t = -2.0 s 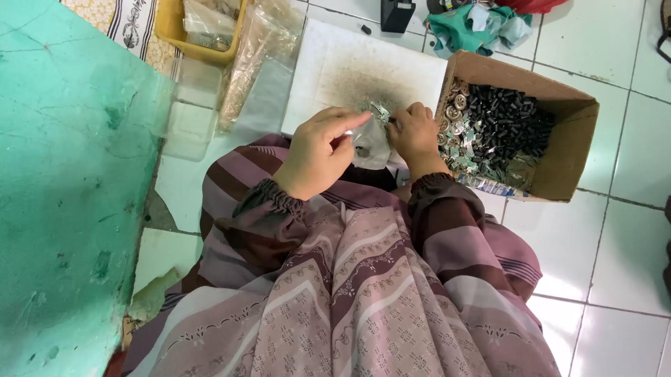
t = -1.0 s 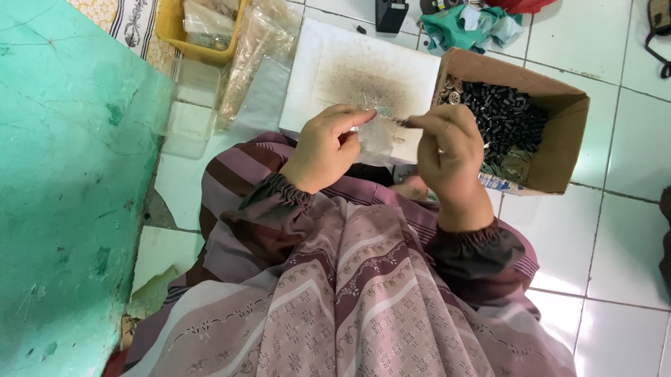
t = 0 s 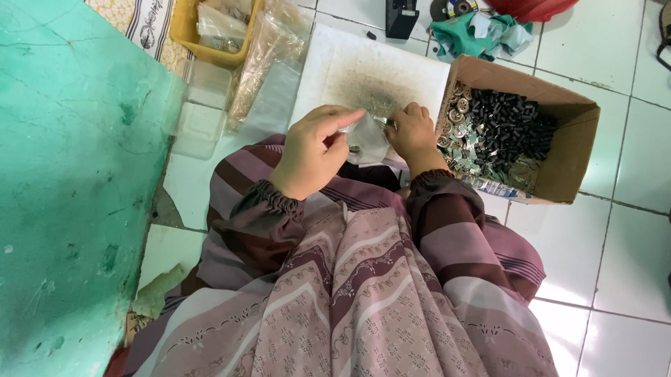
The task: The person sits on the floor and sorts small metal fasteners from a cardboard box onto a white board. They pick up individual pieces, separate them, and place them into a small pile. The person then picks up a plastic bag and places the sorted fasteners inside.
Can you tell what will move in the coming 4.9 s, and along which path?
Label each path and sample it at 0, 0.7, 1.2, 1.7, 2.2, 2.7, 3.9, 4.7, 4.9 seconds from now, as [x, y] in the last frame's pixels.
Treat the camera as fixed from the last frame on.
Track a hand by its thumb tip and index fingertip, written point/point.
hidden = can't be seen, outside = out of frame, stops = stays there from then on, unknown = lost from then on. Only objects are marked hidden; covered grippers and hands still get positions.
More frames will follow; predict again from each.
small clear plastic bag: [367, 140] [371, 148] [374, 147] [379, 147] [397, 167] [406, 152] [391, 117] [394, 99] [396, 94]
left hand: [339, 133]/[362, 111] [346, 142]/[369, 122] [347, 142]/[369, 122] [358, 140]/[380, 122] [381, 136]/[413, 118] [392, 157]/[393, 147] [369, 129]/[373, 136] [388, 121]/[396, 93] [387, 121]/[397, 93]
right hand: [387, 127]/[392, 121] [390, 131]/[394, 127] [393, 135]/[391, 119] [395, 148]/[393, 130] [417, 160]/[424, 165] [441, 148]/[440, 145] [413, 143]/[404, 138] [390, 122]/[398, 95] [389, 123]/[398, 96]

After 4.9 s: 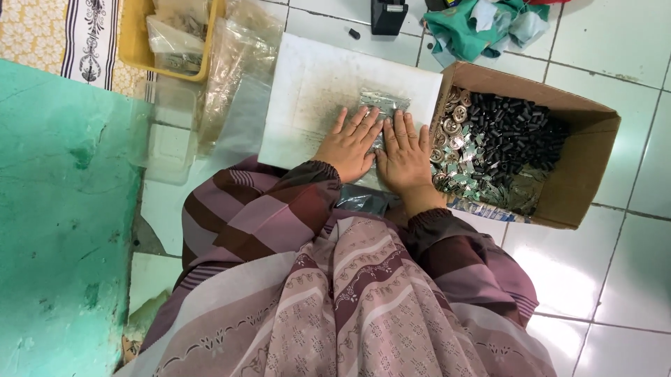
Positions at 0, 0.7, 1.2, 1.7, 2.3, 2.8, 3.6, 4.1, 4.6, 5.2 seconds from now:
small clear plastic bag: [383, 120] [381, 134] [371, 155] [373, 161] [376, 149] [375, 146] [371, 146] [371, 154] stops
left hand: [373, 152]/[383, 121] [371, 154]/[376, 134] [353, 184]/[356, 170] [349, 190]/[353, 177] [351, 167]/[339, 180] [351, 164]/[356, 140] [362, 177]/[354, 171] [354, 176]/[354, 171] [364, 173]/[357, 177] [365, 174]/[356, 170]
right hand: [376, 152]/[386, 120] [378, 168]/[385, 141] [393, 211]/[380, 180] [385, 196]/[386, 191] [394, 168]/[397, 179] [384, 168]/[399, 178] [379, 181]/[380, 180] [382, 184]/[384, 175] [382, 174]/[386, 172] [383, 180]/[383, 180]

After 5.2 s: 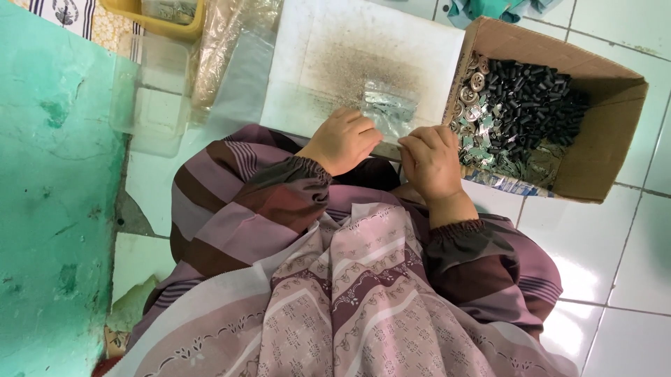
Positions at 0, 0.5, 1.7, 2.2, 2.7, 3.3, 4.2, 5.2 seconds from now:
small clear plastic bag: [389, 111] [392, 119] [391, 114] [387, 117] [393, 124] [394, 127] [387, 100] [384, 111]
left hand: [382, 137]/[372, 133] [371, 135]/[374, 134] [371, 113]/[370, 118] [374, 129]/[371, 133] [374, 134]/[372, 128] [373, 123]/[364, 134] [375, 110]/[362, 125] [372, 120]/[364, 132]
right hand: [402, 143]/[402, 143] [401, 143]/[405, 136] [399, 132]/[402, 125] [396, 134]/[391, 130] [390, 156]/[408, 133] [415, 116]/[418, 110] outside [416, 0]/outside

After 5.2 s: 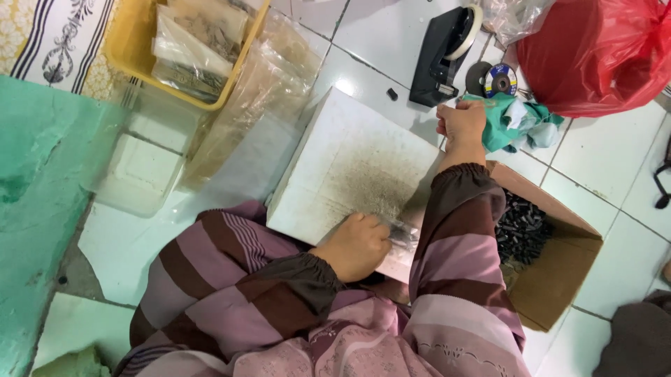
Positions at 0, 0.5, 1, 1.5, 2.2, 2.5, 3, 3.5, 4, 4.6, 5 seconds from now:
small clear plastic bag: [402, 235] [394, 238] [404, 239] [402, 269] [415, 260] [418, 244] [419, 245] [420, 247] [412, 257] stops
strip of clear tape: [445, 104] [445, 103] [459, 105] [431, 272] [406, 256] [409, 254] [406, 256] [406, 255] [404, 256] [404, 251] hidden
left hand: [387, 240]/[377, 250] [384, 244]/[373, 256] [387, 239]/[377, 253] [395, 257]/[378, 256] [396, 250]/[384, 254] [402, 246]/[381, 247] [395, 237]/[387, 245] [399, 242]/[409, 240] [398, 249]/[409, 244] [387, 239]/[411, 236] [399, 240]/[397, 238]
right hand: [440, 109]/[457, 106] [442, 111]/[457, 109] [465, 113]/[474, 109] [454, 275]/[465, 275] [416, 255]/[426, 253] [417, 251]/[429, 251] [414, 253]/[424, 254] [414, 252]/[426, 249] [411, 255]/[424, 252] [406, 249]/[423, 254] [420, 262]/[426, 256]

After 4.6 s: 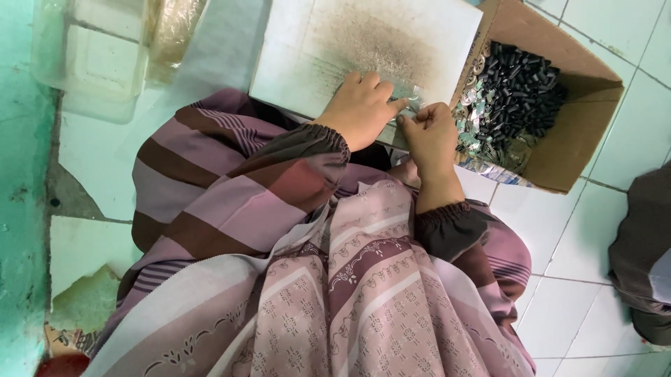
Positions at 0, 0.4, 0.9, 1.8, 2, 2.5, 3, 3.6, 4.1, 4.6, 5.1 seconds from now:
small clear plastic bag: [405, 99] [408, 95] [406, 99] [399, 105] [400, 104] [370, 96] outside outside outside stops
left hand: [380, 109]/[405, 102] [392, 103]/[390, 104] [395, 108]/[389, 98] [380, 116]/[372, 106] [388, 109]/[374, 112] [362, 86]/[367, 68] outside outside outside [357, 99]/[360, 80] [389, 187]/[395, 171]
right hand: [402, 119]/[420, 119] [418, 127]/[424, 116] [369, 138]/[407, 97] [398, 131]/[411, 116] [397, 124]/[405, 115] [391, 100]/[389, 99] outside outside outside [331, 100]/[338, 91] [402, 186]/[407, 166]

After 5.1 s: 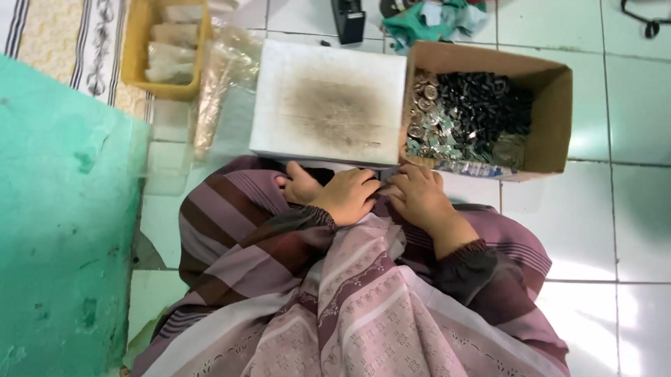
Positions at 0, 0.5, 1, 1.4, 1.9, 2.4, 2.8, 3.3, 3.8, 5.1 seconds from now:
small flat metal fastener: hidden hidden hidden hidden hidden hidden hidden [429, 129] hidden [369, 113]
small flat metal fastener: hidden hidden hidden hidden hidden hidden hidden [449, 133] [405, 129] hidden
left hand: [375, 198]/[377, 185] [389, 198]/[395, 181] [420, 173]/[423, 155] [418, 160]/[411, 159] [417, 161]/[406, 162] [436, 163]/[422, 163] [434, 171]/[416, 163] [433, 142]/[439, 137] [369, 132]/[375, 125] [452, 153]/[450, 149]
right hand: [390, 198]/[391, 182] [396, 189]/[393, 185] [459, 160]/[454, 152] [454, 152]/[448, 153] [451, 142]/[446, 141] [441, 132]/[448, 126] [441, 133]/[445, 131] [461, 135]/[459, 130] [410, 134]/[409, 126] [479, 146]/[473, 141]

